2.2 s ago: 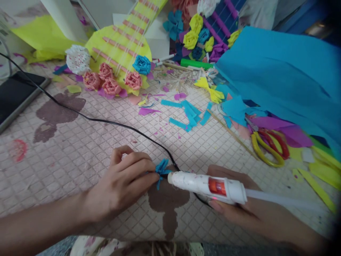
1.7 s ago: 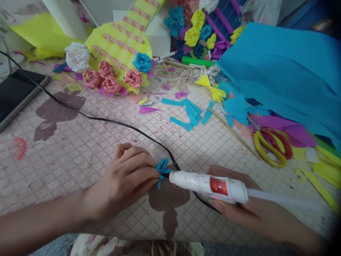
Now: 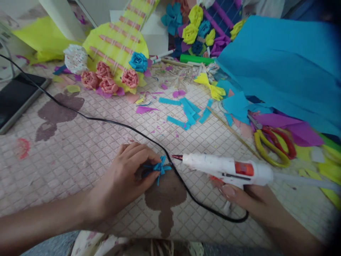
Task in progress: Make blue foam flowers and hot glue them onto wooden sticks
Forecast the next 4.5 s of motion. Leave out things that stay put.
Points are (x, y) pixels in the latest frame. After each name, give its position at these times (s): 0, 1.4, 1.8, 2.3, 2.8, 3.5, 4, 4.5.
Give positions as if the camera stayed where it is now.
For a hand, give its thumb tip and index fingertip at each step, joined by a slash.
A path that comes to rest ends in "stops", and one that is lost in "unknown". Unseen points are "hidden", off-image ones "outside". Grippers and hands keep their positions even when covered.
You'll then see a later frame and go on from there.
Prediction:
small blue foam flower: (161, 168) (153, 167) (154, 164) (153, 166) stops
left hand: (161, 171)/(165, 167) (155, 171)/(169, 156) (155, 169)/(168, 154) stops

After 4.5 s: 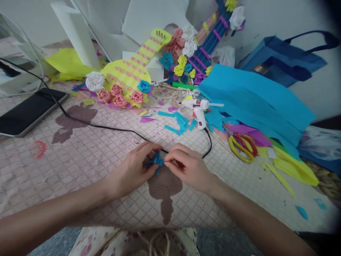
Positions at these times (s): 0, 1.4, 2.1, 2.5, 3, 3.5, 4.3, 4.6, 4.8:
thin wooden stick: (221, 143) (221, 143) (221, 143) (221, 143) (223, 146) (215, 137) (183, 163) (175, 174) (170, 174)
left hand: (158, 165)/(169, 152) (160, 163)/(167, 151) (158, 142)/(143, 147) (156, 134)/(145, 141) (148, 157)/(151, 155) (145, 161)/(146, 166) (150, 174)/(154, 164) (153, 174)/(156, 166) (156, 174)/(157, 167)
right hand: (175, 163)/(173, 165) (178, 156)/(177, 158) (228, 119)/(229, 124) (231, 130)/(234, 134) (228, 141)/(231, 142) (232, 146)/(223, 141) (181, 166)/(174, 164) (167, 178)/(167, 179) (164, 179)/(164, 180)

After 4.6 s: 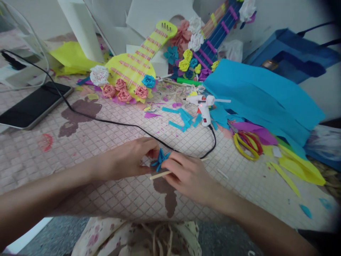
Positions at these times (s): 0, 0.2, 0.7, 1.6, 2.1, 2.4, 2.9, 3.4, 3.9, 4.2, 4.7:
small blue foam flower: (160, 159) (160, 158) (163, 159) (166, 157) (166, 153) (166, 153) (166, 153) (166, 151) (166, 152) stops
thin wooden stick: (180, 169) (175, 168) (178, 170) (182, 167) (184, 164) (185, 163) (185, 163) (186, 160) (185, 160) (183, 162) (182, 163)
left hand: (157, 168)/(160, 161) (161, 168)/(162, 162) (165, 169)/(167, 166) (170, 165)/(168, 167) (169, 162)/(168, 162) (169, 162)/(167, 164) (167, 161)/(168, 163) (165, 159)/(169, 161) (166, 160)/(168, 161) (171, 165)/(165, 165) (170, 166)/(166, 166)
right hand: (172, 173)/(171, 173) (168, 173)/(168, 174) (175, 170)/(171, 171) (177, 167)/(177, 171) (179, 165)/(175, 166) (180, 164)/(176, 166) (181, 165)/(176, 166) (181, 162)/(176, 165) (179, 163)/(176, 165) (180, 165)/(177, 167) (178, 166)/(177, 168)

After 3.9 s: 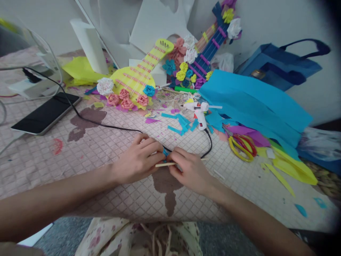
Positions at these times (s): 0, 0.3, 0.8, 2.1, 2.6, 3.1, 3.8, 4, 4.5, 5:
thin wooden stick: (183, 161) (181, 163) (181, 164) (192, 162) stops
left hand: (166, 161)/(168, 162) (170, 166)/(165, 166) (170, 167)/(166, 168) (165, 164)/(167, 165) (166, 165)/(165, 168) (167, 166)/(167, 166) (168, 158)/(165, 160) (167, 157)/(165, 158) (168, 154)/(167, 157) (168, 165)/(171, 159)
right hand: (178, 165)/(175, 167) (179, 166)/(177, 168) (177, 167)/(177, 170) (179, 166)/(180, 166) (175, 170)/(177, 167) stops

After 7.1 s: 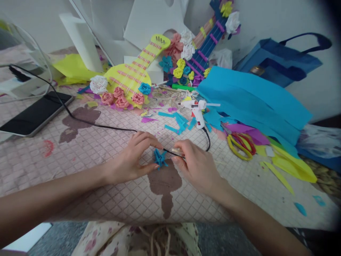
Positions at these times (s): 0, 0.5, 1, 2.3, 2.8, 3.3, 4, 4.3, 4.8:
thin wooden stick: (196, 164) (186, 164) (185, 159) (185, 163) stops
left hand: (164, 165)/(169, 152) (166, 170)/(164, 159) (156, 150)/(146, 159) (164, 169)/(161, 165) (161, 165)/(161, 169) (162, 165)/(161, 169) (162, 166)/(159, 169) (164, 166)/(161, 168) (162, 166)/(165, 169)
right hand: (179, 157)/(181, 151) (175, 167)/(167, 163) (179, 162)/(169, 161) (173, 167)/(172, 169) (172, 167)/(172, 169) (169, 168)/(173, 170) stops

